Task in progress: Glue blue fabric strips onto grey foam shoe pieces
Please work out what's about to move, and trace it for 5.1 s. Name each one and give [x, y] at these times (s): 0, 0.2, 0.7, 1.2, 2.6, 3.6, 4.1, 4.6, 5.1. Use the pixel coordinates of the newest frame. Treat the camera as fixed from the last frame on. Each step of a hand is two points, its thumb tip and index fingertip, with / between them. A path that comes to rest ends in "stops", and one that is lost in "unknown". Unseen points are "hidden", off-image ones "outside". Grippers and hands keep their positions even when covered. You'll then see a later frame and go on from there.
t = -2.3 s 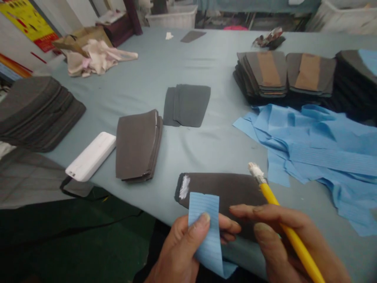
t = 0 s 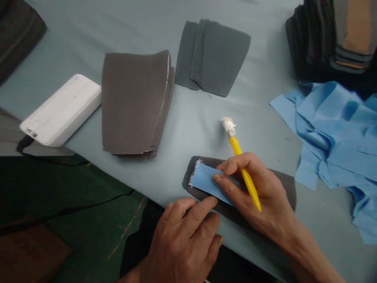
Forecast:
yellow-handled glue brush: [241, 162] [238, 161] [235, 161] [233, 161] [232, 161] [232, 161] [231, 159] [230, 159] [224, 155]
blue fabric strip: [231, 191] [230, 191] [231, 190] [234, 193] [242, 194] [241, 195] [245, 195] [245, 195] [239, 190]
left hand: [211, 230]/[219, 225] [212, 234]/[217, 231] [212, 231]/[219, 224] [215, 229]/[219, 222] [186, 178]/[187, 176] [183, 179]/[188, 171] [194, 179]/[198, 170] [195, 179]/[201, 165] [197, 178]/[200, 167]
right hand: [216, 175]/[222, 176] [215, 175]/[222, 178] [214, 175]/[218, 178] [214, 175]/[217, 177] [214, 175]/[216, 177] [214, 175]/[214, 177] [212, 175]/[213, 176] [213, 175]/[213, 177] [208, 172]/[206, 171]

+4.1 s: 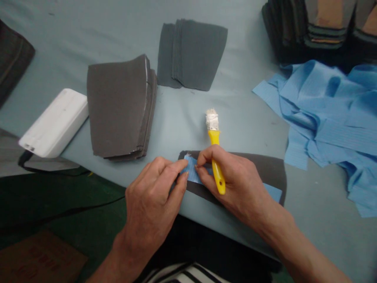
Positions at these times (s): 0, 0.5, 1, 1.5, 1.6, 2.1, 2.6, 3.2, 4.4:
yellow-handled glue brush: [216, 150] [215, 150] [210, 147] [300, 160] [310, 161] outside [330, 165] [318, 166] [326, 168]
blue fabric strip: [231, 182] [232, 182] [226, 179] [234, 178] [235, 177] [241, 171] [235, 176] [231, 174] [238, 178]
left hand: [183, 173]/[187, 164] [185, 173]/[189, 159] [186, 172]/[189, 161] [187, 171]/[189, 156] [188, 171]/[187, 156] [193, 173]/[185, 153] [189, 171]/[187, 155] [186, 170]/[186, 156] [265, 197]/[260, 183]
right hand: [200, 167]/[200, 168] [201, 167]/[200, 169] [197, 165]/[194, 164] [271, 175]/[278, 177] [282, 176]/[289, 178] [317, 166]/[330, 176] [288, 177]/[296, 177] [283, 176]/[289, 173] [288, 173]/[295, 172]

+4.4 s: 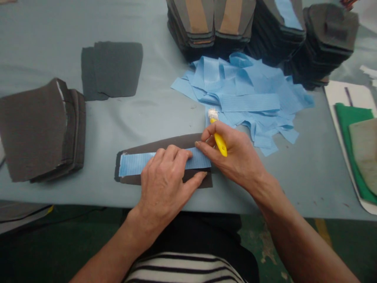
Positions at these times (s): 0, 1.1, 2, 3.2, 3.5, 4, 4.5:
yellow-handled glue brush: [217, 133] [285, 153] [257, 157] [317, 159] [308, 163] [252, 139] [204, 115]
left hand: [199, 169]/[190, 160] [186, 159]/[186, 167] [185, 161]/[185, 167] [206, 177]/[194, 164] [197, 168]/[195, 160] [185, 162]/[192, 157] [178, 158]/[185, 158]
right hand: [199, 145]/[204, 142] [296, 131]/[267, 146] [248, 135]/[240, 158] [333, 137]/[312, 157] [323, 143]/[300, 161] [224, 151]/[219, 146] [191, 130]/[185, 124]

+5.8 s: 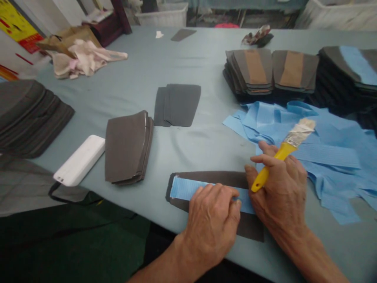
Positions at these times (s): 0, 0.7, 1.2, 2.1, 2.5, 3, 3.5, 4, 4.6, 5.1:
yellow-handled glue brush: [283, 154] [252, 181] [239, 164] [225, 168] [223, 165] [242, 165] [327, 187] [314, 205] [343, 217] [335, 187]
left hand: [235, 202]/[238, 203] [212, 216]/[198, 180] [210, 213]/[194, 178] [198, 205]/[195, 175] [188, 200]/[191, 177] [180, 198]/[176, 176] [184, 194]/[179, 172] [187, 197]/[182, 174] [184, 199]/[184, 181] [167, 204]/[166, 223]
right hand: [245, 166]/[248, 161] [229, 196]/[225, 190] [222, 179]/[220, 171] [213, 181]/[210, 170] [212, 180]/[210, 170] [225, 176]/[224, 175] [296, 187]/[292, 185] [294, 208]/[288, 207] [314, 218]/[313, 220] unknown

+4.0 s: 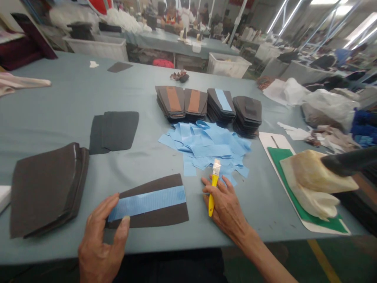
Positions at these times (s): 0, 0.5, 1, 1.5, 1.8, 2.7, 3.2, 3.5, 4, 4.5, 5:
yellow-handled glue brush: [214, 186] [221, 188] [213, 172] [206, 157] [211, 157] [211, 158] [210, 157] [210, 157] [193, 158] [188, 152] [188, 150]
dark grey shoe panel: [121, 130] [121, 130] [121, 130] [121, 130] [121, 130] [121, 130] [123, 135] [121, 128] [94, 137] [144, 166] [140, 166]
left hand: [125, 217]/[118, 197] [123, 220]/[118, 203] [104, 231]/[104, 251] [35, 205]/[37, 203] [57, 188]/[47, 181] [128, 144]/[122, 135] [129, 141]/[123, 135] [123, 132]/[117, 128] [89, 134]/[102, 130] [118, 170]/[139, 164] [112, 165]/[126, 159]
right hand: [207, 193]/[203, 194] [212, 195]/[211, 196] unknown

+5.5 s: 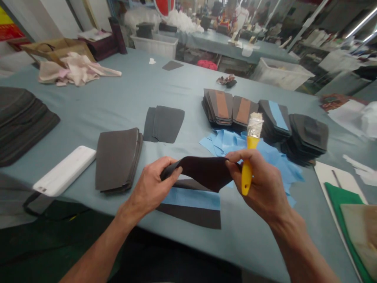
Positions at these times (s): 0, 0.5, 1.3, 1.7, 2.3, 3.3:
yellow-handled glue brush: [250, 153] [258, 165] [245, 222] [240, 220] [236, 224] [243, 209]
dark grey shoe panel: [200, 171] [200, 169] [192, 200] [191, 199] [188, 198] [194, 204]
left hand: [180, 168]/[181, 171] [173, 170]/[182, 164] [155, 201]/[166, 196] [155, 206]/[165, 199] [155, 209]/[170, 197] [158, 212]/[159, 181]
right hand: [229, 165]/[229, 165] [237, 177]/[230, 178] [225, 227]/[220, 230] [224, 224]/[218, 229] [227, 228]/[217, 230] [215, 227]/[227, 212]

